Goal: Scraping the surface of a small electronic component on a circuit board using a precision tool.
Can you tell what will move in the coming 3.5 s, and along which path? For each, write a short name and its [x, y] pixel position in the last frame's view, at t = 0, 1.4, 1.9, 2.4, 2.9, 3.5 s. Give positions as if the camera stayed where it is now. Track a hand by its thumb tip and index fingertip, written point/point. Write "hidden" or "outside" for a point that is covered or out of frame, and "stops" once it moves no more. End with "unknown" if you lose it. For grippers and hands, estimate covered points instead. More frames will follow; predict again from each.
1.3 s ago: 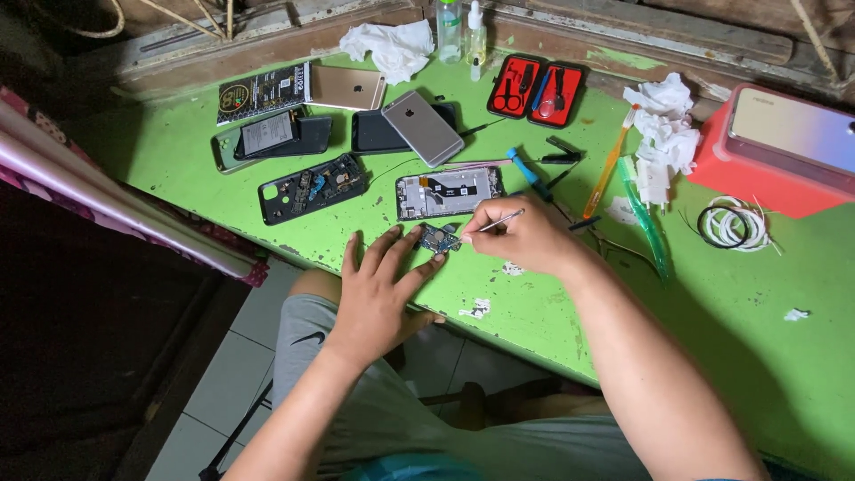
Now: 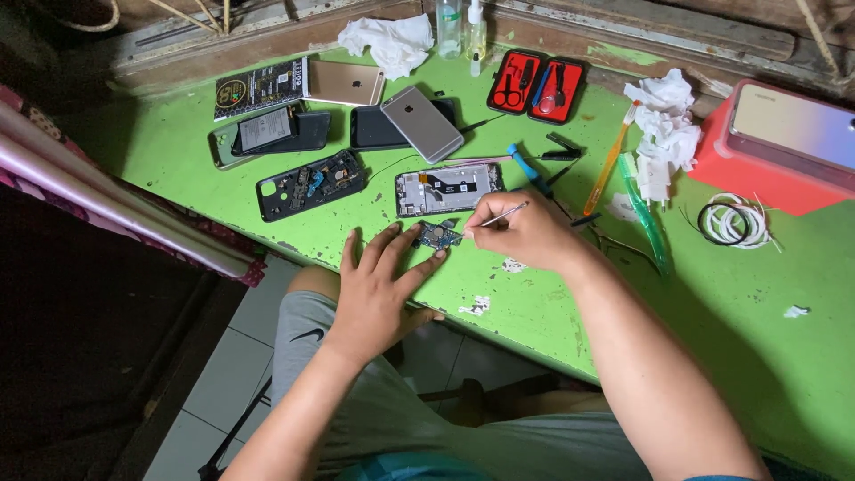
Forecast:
thin metal scraping tool: [496, 219] [491, 226] [523, 254] [485, 254] stops
left hand: [433, 317]/[444, 253] [431, 315]/[421, 248] [409, 257]/[429, 224] [426, 327]/[434, 250] [426, 312]/[441, 249] [429, 310]/[445, 249]
right hand: [473, 236]/[471, 231] [479, 229]/[460, 214] [518, 236]/[487, 242] [475, 257]/[467, 241] stops

